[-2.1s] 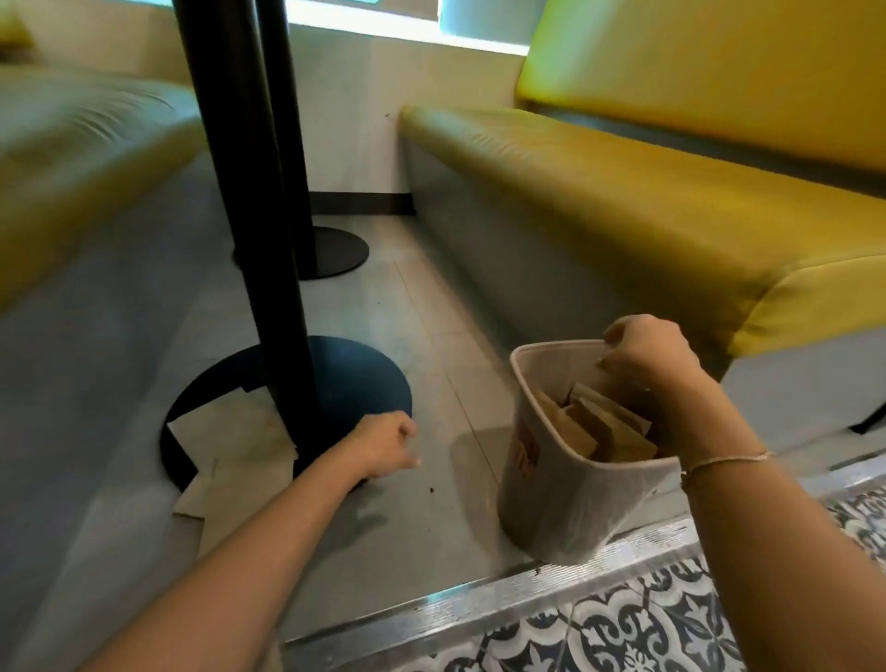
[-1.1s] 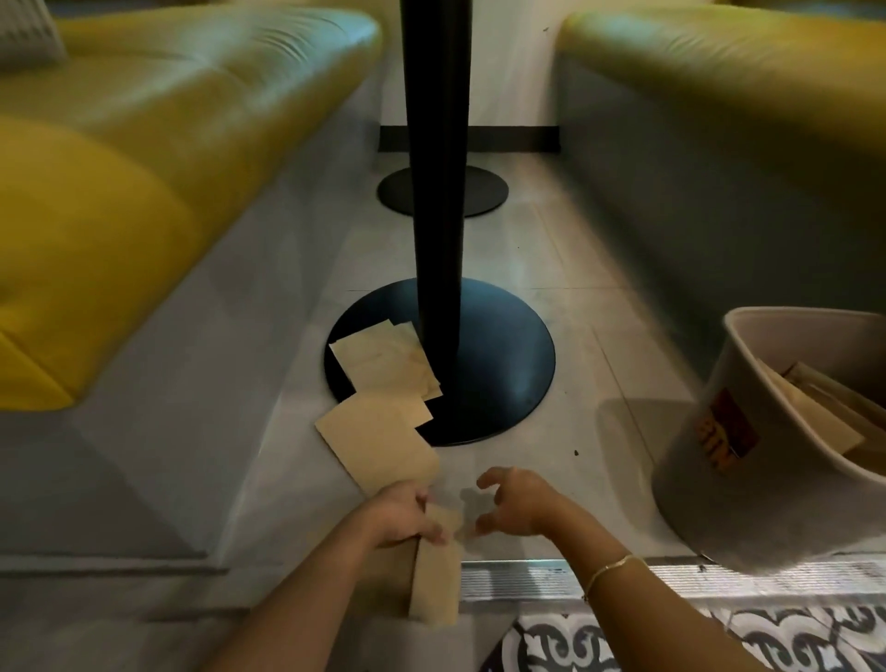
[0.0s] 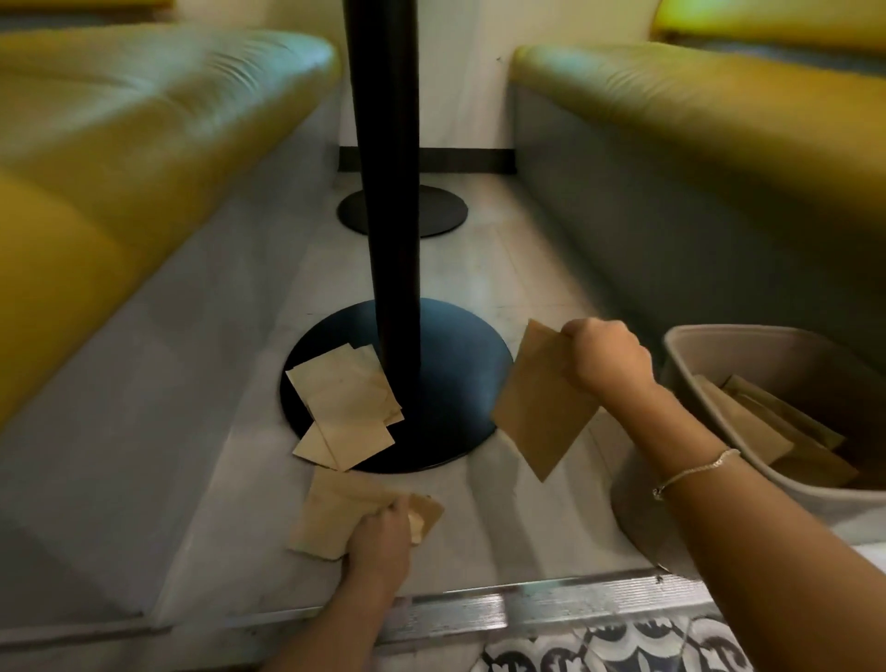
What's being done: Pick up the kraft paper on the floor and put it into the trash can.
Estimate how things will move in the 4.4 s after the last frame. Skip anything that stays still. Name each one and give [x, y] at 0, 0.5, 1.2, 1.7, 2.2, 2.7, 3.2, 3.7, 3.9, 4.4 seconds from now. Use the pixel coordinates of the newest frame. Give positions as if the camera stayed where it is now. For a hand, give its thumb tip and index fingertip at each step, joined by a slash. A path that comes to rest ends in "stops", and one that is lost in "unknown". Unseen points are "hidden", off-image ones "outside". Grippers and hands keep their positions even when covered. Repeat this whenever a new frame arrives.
kraft paper bag: [547, 399] outside [781, 425] [781, 425] hidden hidden hidden hidden hidden hidden
kraft paper bag: [356, 513] [543, 259] [879, 261] [868, 222] [797, 406] [781, 433] hidden hidden hidden hidden
kraft paper bag: [354, 435] [354, 435] [354, 435] [354, 435] [354, 435] [354, 435] [366, 440] [447, 439] [470, 410] [700, 243]
kraft paper bag: [316, 448] [316, 448] [316, 448] [316, 448] [316, 448] [316, 448] [316, 448] [378, 430] [388, 444] [461, 379]
left hand: [394, 528]/[402, 490] [513, 263]/[516, 274] [787, 210]/[798, 182] [718, 239]/[703, 218] [644, 345]/[631, 329] [450, 433]/[438, 418] [375, 508]/[370, 472] [437, 437]/[435, 417] [386, 470]/[339, 460] [429, 375]/[434, 370]
right hand: [571, 349]/[559, 328] outside [840, 299]/[846, 273] outside [830, 388]/[824, 369] [534, 366]/[532, 345] [479, 438]/[472, 417] [478, 442]/[467, 438] [509, 415]/[495, 421] [751, 241]/[736, 208]

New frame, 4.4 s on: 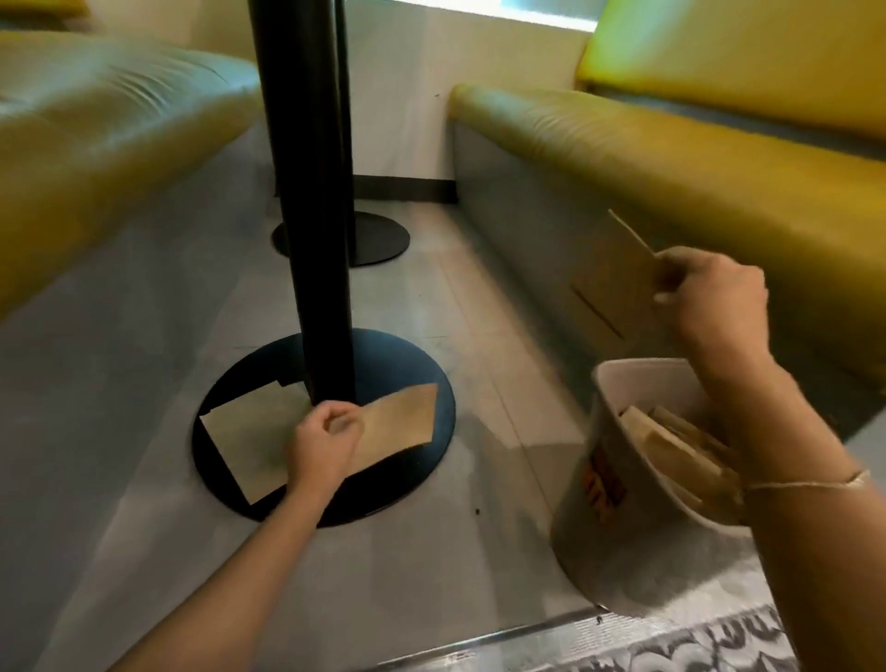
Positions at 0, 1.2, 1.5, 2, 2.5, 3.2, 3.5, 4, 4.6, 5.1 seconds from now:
kraft paper bag: [617, 284] [703, 410] hidden hidden hidden hidden hidden hidden hidden hidden
kraft paper bag: [390, 424] [764, 369] [721, 413] [666, 432] [672, 438] [680, 445] [680, 445] [680, 445] [680, 445] hidden
kraft paper bag: [255, 438] [255, 438] [255, 438] [255, 438] [255, 438] [295, 441] [378, 444] [468, 450] [626, 316] [711, 470]
kraft paper bag: hidden hidden hidden hidden hidden hidden [269, 436] [283, 442] [477, 394] [749, 288]
left hand: [358, 419]/[363, 414] [740, 300]/[721, 260] [674, 309]/[662, 284] [628, 319]/[623, 304] [425, 429]/[408, 409] [298, 490]/[302, 492] [381, 446]/[374, 454] [317, 487]/[305, 470] [462, 369]/[450, 386] [715, 304]/[712, 274]
right hand: [663, 283]/[649, 252] [783, 341]/[747, 321] [752, 399]/[736, 386] [673, 470]/[675, 456] [536, 352]/[532, 329] [439, 440]/[436, 421] [421, 457]/[410, 405] [477, 421]/[461, 414] [680, 278]/[659, 247] [711, 443]/[702, 443]

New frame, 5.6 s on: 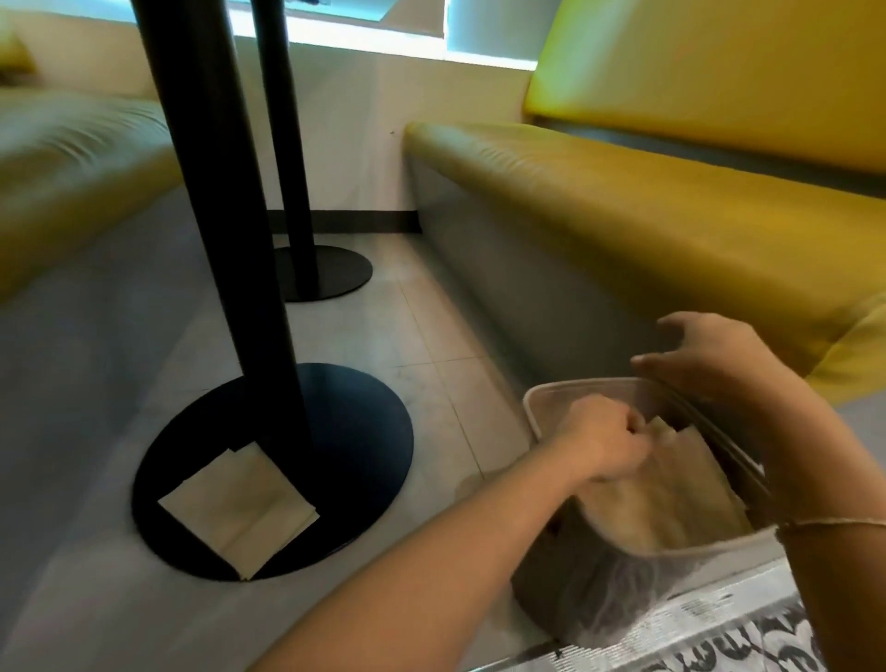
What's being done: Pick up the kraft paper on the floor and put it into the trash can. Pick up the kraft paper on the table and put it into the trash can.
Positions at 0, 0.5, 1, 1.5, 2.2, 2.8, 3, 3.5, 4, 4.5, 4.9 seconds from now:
kraft paper bag: [664, 492] [601, 485] [601, 485] [601, 485] [601, 485] hidden hidden hidden hidden hidden hidden
kraft paper bag: [235, 510] [232, 504] [339, 464] [494, 281] [716, 434] [665, 484] [665, 484] hidden hidden hidden hidden
kraft paper bag: [274, 520] [272, 506] [310, 456] [448, 278] [634, 275] [658, 367] [718, 367] [633, 488] [633, 488] [633, 488] hidden
left hand: [663, 427]/[642, 427] [279, 567]/[264, 522] [334, 493]/[324, 480] [469, 306]/[472, 297] [623, 267]/[627, 267] [681, 348]/[675, 347] [788, 416]/[763, 394] [677, 360]/[670, 350] [849, 158]/[808, 174] unknown
right hand: [626, 359]/[659, 318] [391, 426]/[389, 402] [355, 473]/[382, 445] [506, 296]/[505, 292] [726, 399]/[721, 411] [717, 305]/[699, 333] [705, 331]/[705, 374] [692, 393]/[705, 348] outside unknown

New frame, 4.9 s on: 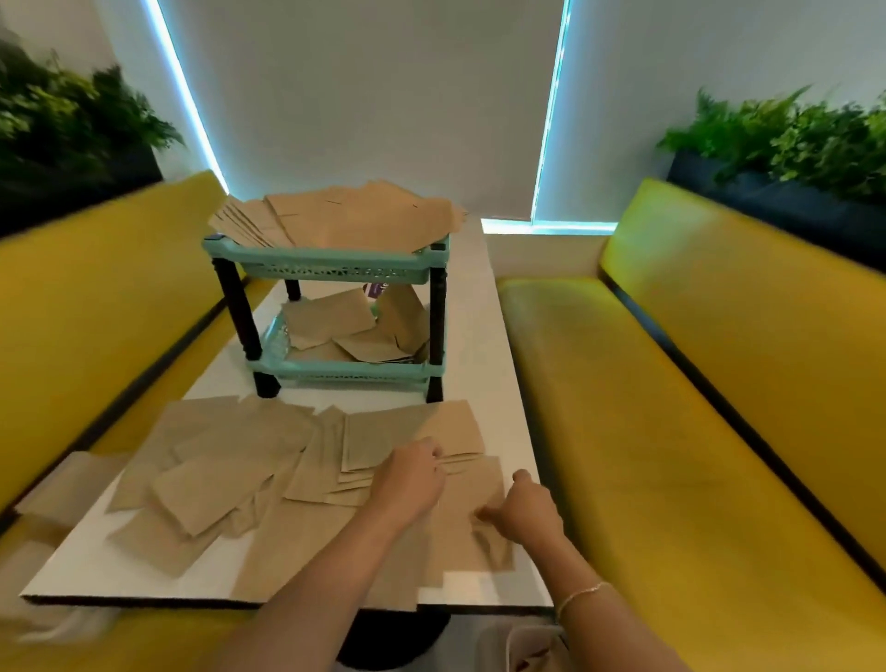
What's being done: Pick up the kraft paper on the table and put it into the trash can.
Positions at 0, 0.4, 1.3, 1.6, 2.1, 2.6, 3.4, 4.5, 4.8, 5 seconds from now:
kraft paper bag: [468, 513] [469, 507] [611, 416] [668, 510] [640, 612] [629, 613] hidden hidden hidden hidden
kraft paper bag: [408, 432] [414, 437] [478, 358] [555, 416] [550, 462] [558, 485] outside stops
kraft paper bag: hidden hidden hidden [447, 421] [447, 421] [447, 421] [447, 421] [434, 428] [487, 395] [548, 391]
kraft paper bag: hidden hidden hidden [406, 452] [406, 452] [406, 452] [406, 452] [406, 452] [427, 437] [477, 432]
left hand: [436, 457]/[442, 441] [456, 454]/[446, 425] [502, 339]/[499, 339] [578, 387]/[558, 367] [577, 427]/[571, 425] [594, 463]/[589, 459] [554, 474]/[545, 458] [379, 446]/[350, 443] [415, 415]/[370, 409] [473, 412]/[454, 401]
right hand: [473, 507]/[508, 480] [474, 504]/[491, 492] [605, 436]/[584, 403] [664, 512]/[625, 483] [618, 604]/[612, 602] [603, 465]/[609, 413] [571, 573]/[566, 562] [456, 442]/[468, 432] [506, 402]/[509, 398] [568, 401]/[567, 397]

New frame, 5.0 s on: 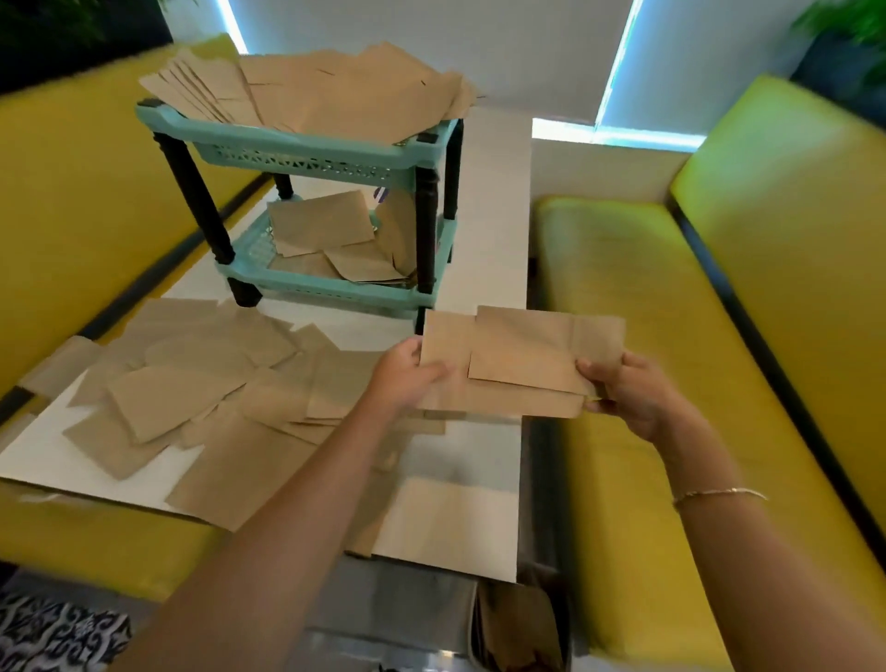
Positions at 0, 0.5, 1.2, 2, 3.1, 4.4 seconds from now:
kraft paper bag: [544, 351] [595, 554] [554, 613] hidden hidden hidden
kraft paper bag: [461, 380] [536, 377] [568, 461] [522, 629] [522, 629] hidden
kraft paper bag: [346, 385] [346, 385] [346, 385] [346, 385] [555, 370] [561, 633]
kraft paper bag: hidden [376, 426] [376, 426] [376, 426] [388, 387] [575, 475]
left hand: [454, 360]/[437, 342] [502, 365]/[498, 351] [539, 392]/[520, 371] [447, 409]/[442, 395] [330, 392]/[319, 367] [543, 428]/[519, 406]
right hand: [574, 362]/[575, 356] [613, 556]/[604, 546] [633, 465]/[625, 456] [551, 412]/[546, 396] [612, 391]/[603, 368] [639, 496]/[630, 484]

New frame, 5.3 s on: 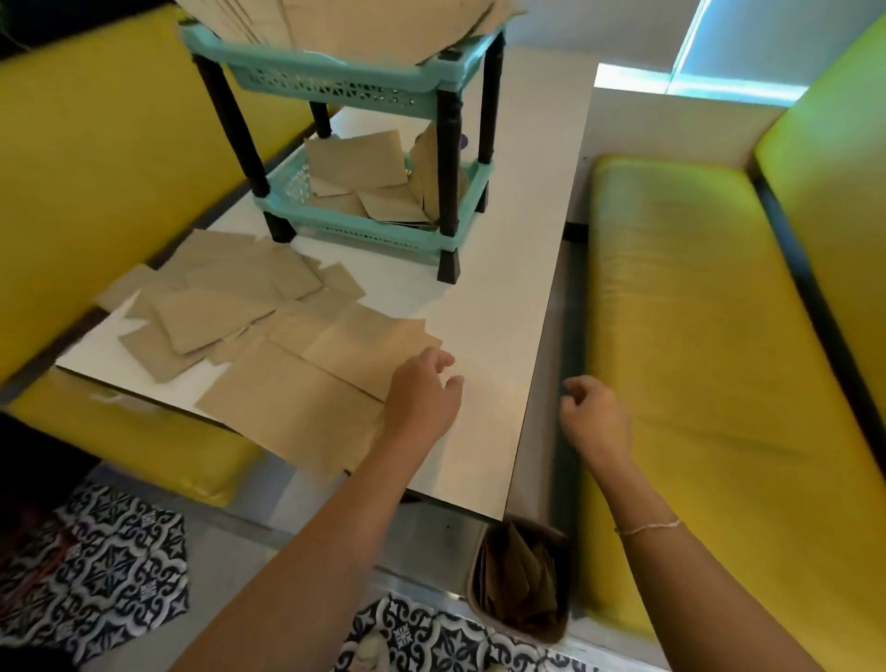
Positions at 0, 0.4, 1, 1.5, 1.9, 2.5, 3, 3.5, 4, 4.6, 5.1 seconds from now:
kraft paper bag: [368, 348] [360, 338] [438, 325] [449, 327] [613, 357] [550, 566] [537, 584] [537, 584] hidden hidden hidden
kraft paper bag: [291, 409] [291, 409] [321, 408] [329, 403] [410, 286] [529, 386] [561, 419] [599, 547] [516, 569] [516, 569] hidden
left hand: [458, 372]/[449, 356] [403, 367]/[393, 379] [332, 356]/[304, 327] [276, 383]/[228, 342] [371, 264]/[363, 241] [496, 367]/[498, 354] [515, 394]/[514, 373] [510, 391]/[509, 380] [480, 392]/[480, 381] [341, 373]/[313, 358] [314, 355]/[258, 346]
right hand: [567, 395]/[563, 383] [448, 354]/[460, 347] [514, 331]/[502, 315] [526, 331]/[518, 315] [698, 393]/[687, 363] [576, 539]/[573, 518] [669, 411]/[641, 415] [654, 543]/[636, 526] [578, 496]/[570, 479] [430, 352]/[445, 336] [367, 434]/[412, 400]

